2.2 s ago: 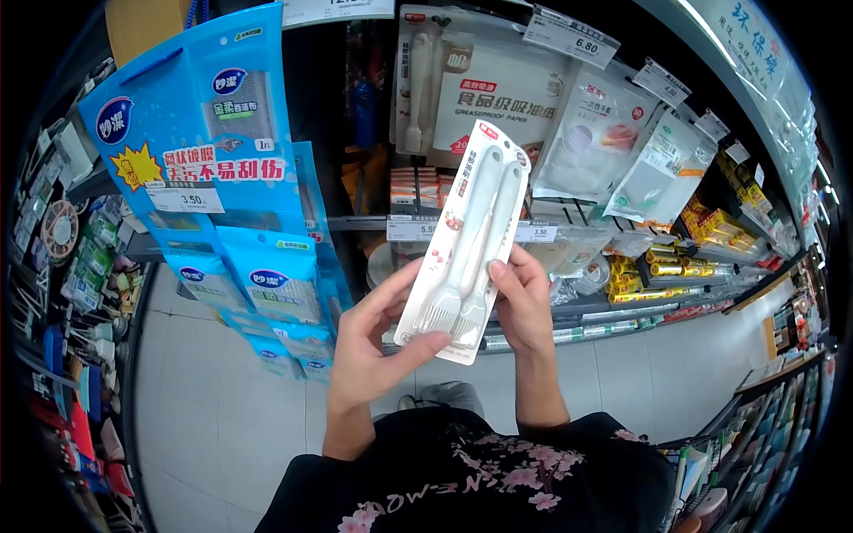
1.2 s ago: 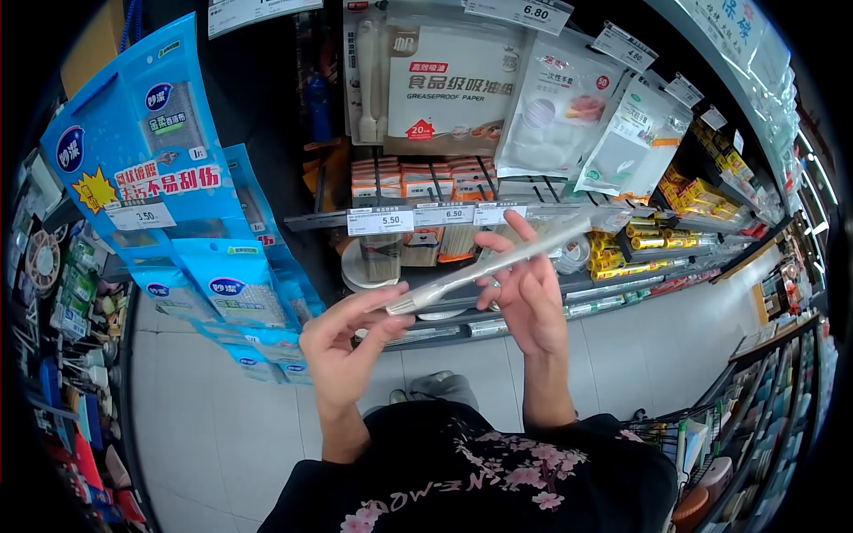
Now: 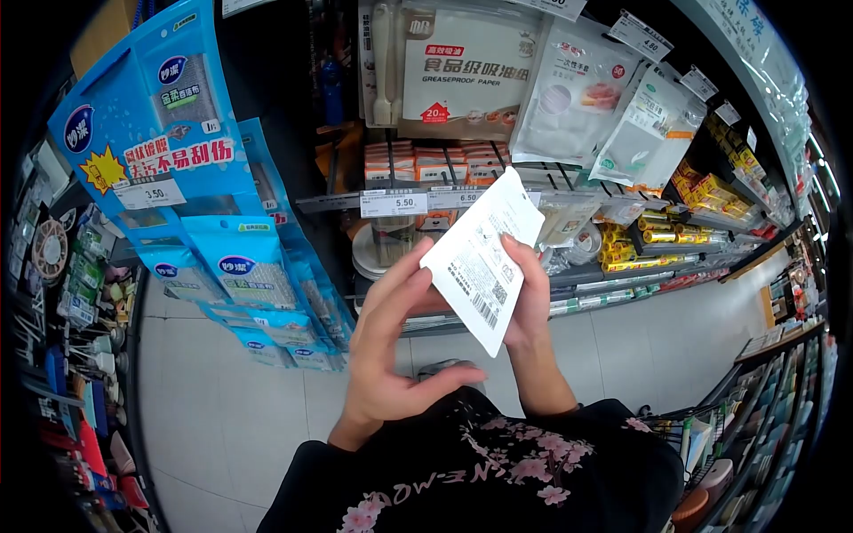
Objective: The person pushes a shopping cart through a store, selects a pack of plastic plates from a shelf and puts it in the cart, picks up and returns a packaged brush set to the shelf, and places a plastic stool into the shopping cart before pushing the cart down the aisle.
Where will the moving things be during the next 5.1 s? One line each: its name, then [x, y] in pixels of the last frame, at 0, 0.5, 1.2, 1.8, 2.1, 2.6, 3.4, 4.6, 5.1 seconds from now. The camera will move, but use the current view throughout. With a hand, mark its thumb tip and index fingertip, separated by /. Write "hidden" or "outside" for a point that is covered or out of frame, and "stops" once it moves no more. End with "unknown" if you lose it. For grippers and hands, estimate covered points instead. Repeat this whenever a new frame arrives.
packaged silicone brush set: [485, 260] [457, 314] [442, 250] [470, 228] [458, 217] [467, 209] [459, 214] [475, 219] [475, 222]
left hand: [484, 378]/[432, 273] [384, 297]/[413, 256] [401, 271]/[393, 233] [407, 308]/[415, 285] [405, 297]/[412, 274] [420, 301]/[428, 276] [443, 328]/[441, 295] [442, 336]/[453, 318] [439, 336]/[451, 320]
right hand: [510, 241]/[477, 221] [448, 319]/[426, 287] [484, 298]/[474, 258] [545, 193]/[515, 192] [467, 243]/[448, 227] [478, 238]/[457, 222] [490, 233]/[452, 233] [495, 259]/[464, 253] [489, 265]/[464, 258]

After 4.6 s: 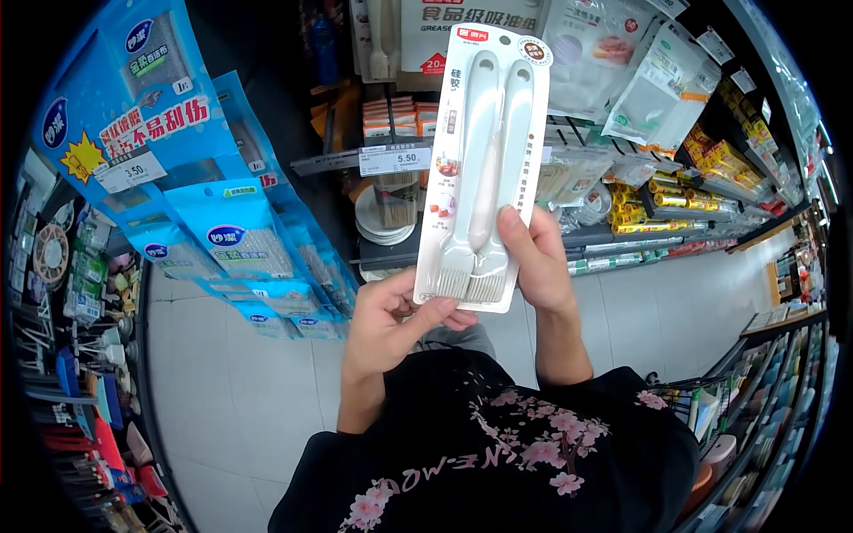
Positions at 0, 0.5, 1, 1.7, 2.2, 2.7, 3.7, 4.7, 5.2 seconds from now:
packaged silicone brush set: [484, 168] [484, 172] [480, 176] [424, 146] [394, 70] [416, 43] [388, 28] [371, 12] [371, 12]
left hand: [451, 300]/[463, 279] [448, 299]/[461, 282] [447, 301]/[455, 279] [419, 283]/[417, 252] [405, 185]/[353, 127] [413, 160]/[358, 98] [413, 103]/[379, 45] [431, 212]/[426, 192] [572, 345]/[584, 242]
right hand: [509, 212]/[473, 207] [502, 219]/[473, 212] [496, 221]/[469, 215] [435, 197]/[417, 190] [418, 128]/[441, 66] [439, 110]/[468, 45] [422, 47]/[435, 19] [428, 206]/[423, 185] unknown

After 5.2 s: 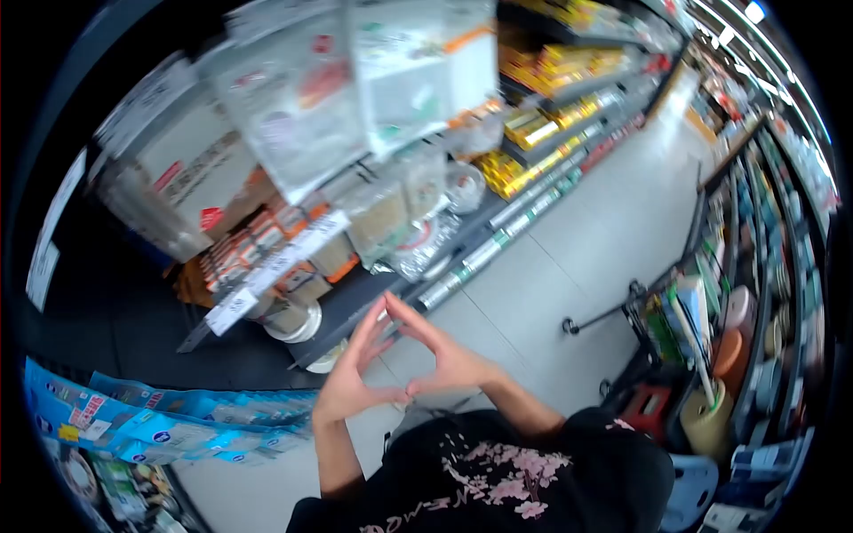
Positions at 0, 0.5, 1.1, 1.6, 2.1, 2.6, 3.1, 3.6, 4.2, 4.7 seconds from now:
shopping cart with green trim: [680, 317] [680, 317] [680, 317] [680, 317] [687, 317] [690, 304] [692, 292] [698, 276] [705, 260] [711, 241]
left hand: [413, 404]/[385, 301] [654, 391]/[665, 313] [704, 407]/[715, 381] [705, 363]/[714, 352] [691, 339]/[684, 329] [691, 313]/[687, 308] [694, 305]/[690, 301] [701, 290]/[698, 287] [715, 287]/[716, 284] [716, 256]/[718, 253]

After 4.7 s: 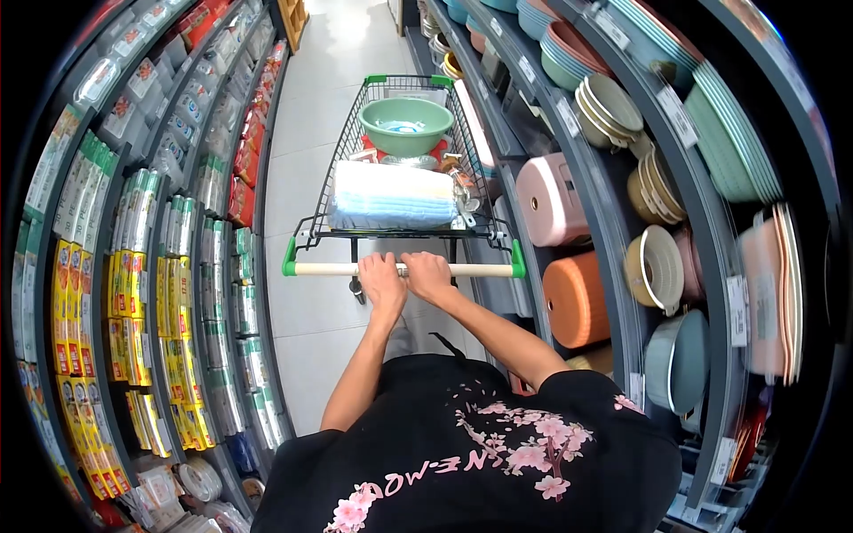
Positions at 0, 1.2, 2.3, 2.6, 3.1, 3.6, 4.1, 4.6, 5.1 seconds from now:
shopping cart with green trim: [400, 175] [397, 100] [410, 87] stops
pink plastic stool: [552, 200] [552, 200] [552, 200] [552, 200] [552, 200] [543, 201] [547, 201] [538, 198] [529, 192]
left hand: [397, 271]/[396, 264] [389, 144]/[387, 129] [509, 158]/[515, 153] [537, 176]/[535, 175] [531, 154]/[522, 161] [542, 153]/[542, 164] [551, 150]/[550, 158] [549, 147]/[547, 161] [534, 141]/[535, 156]
right hand: [404, 274]/[412, 267] [403, 139]/[405, 134] [500, 164]/[509, 156] [545, 225]/[553, 234] [573, 211]/[568, 233] [574, 226]/[575, 246] [587, 227]/[589, 239] [578, 227]/[570, 234] [572, 217]/[565, 228]

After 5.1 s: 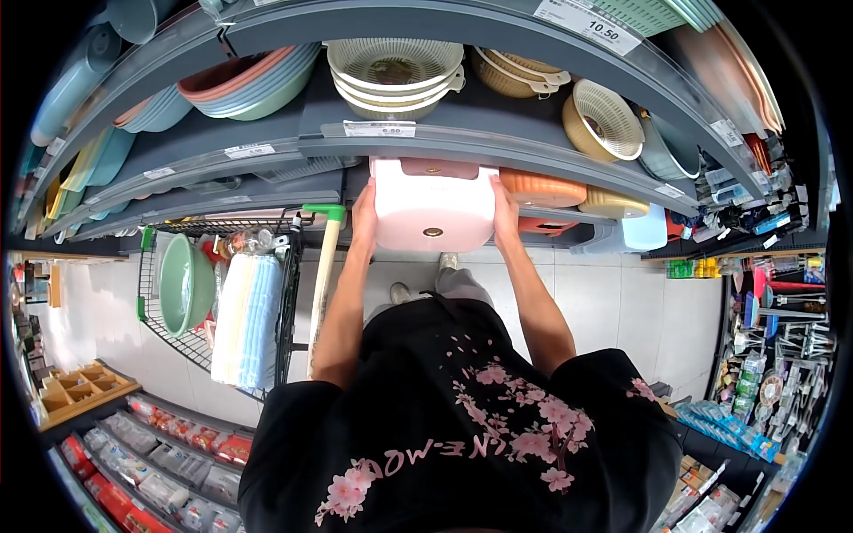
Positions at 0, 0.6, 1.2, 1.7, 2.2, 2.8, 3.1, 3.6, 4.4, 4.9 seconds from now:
pink plastic stool: [433, 207] [434, 227] [455, 270] [507, 373] [531, 410] [571, 415] [580, 419] [585, 403] [580, 412] [580, 431]
left hand: [372, 181]/[384, 181] [367, 214]/[379, 209] [432, 349]/[388, 280] [432, 375]/[420, 341] [475, 425]/[452, 386] [548, 439]/[521, 393] [549, 449]/[525, 404] [546, 497]/[541, 444] [440, 483]/[491, 451] [462, 501]/[475, 477]
right hand: [499, 178]/[491, 181] [507, 213]/[499, 210] [553, 267]/[542, 249] [581, 354]/[580, 314] [611, 382]/[605, 349] [618, 403]/[609, 376] [599, 422]/[639, 367] [654, 384]/[631, 352] [642, 401]/[617, 392] [643, 415]/[618, 420]

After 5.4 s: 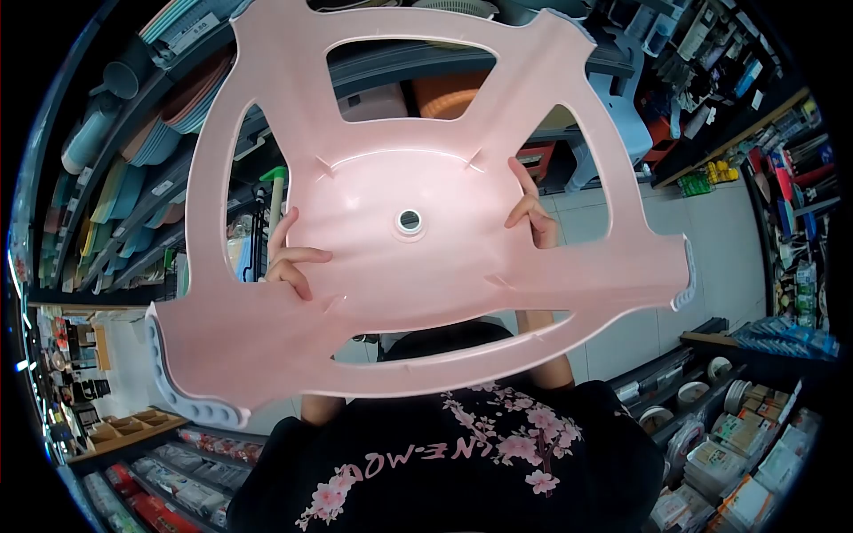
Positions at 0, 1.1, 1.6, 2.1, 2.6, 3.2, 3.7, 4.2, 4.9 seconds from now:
pink plastic stool: [411, 221] [431, 198] [450, 238] [362, 177] [212, 246] [177, 306] [165, 324] [175, 379] [202, 498]
left hand: [347, 285]/[307, 292] [308, 204]/[344, 203] [417, 191]/[425, 170] [266, 235]/[299, 232] [182, 354]/[209, 336] [179, 384]/[196, 373] [190, 395]/[197, 385] [217, 408]/[218, 429] [244, 526]/[240, 530]
right hand: [540, 207]/[518, 231] [528, 239]/[508, 232] [539, 238]/[519, 227] [527, 169]/[499, 167] [310, 153]/[296, 183] [201, 267]/[200, 229] [189, 296]/[174, 266] [193, 348]/[170, 312] [226, 484]/[186, 458]

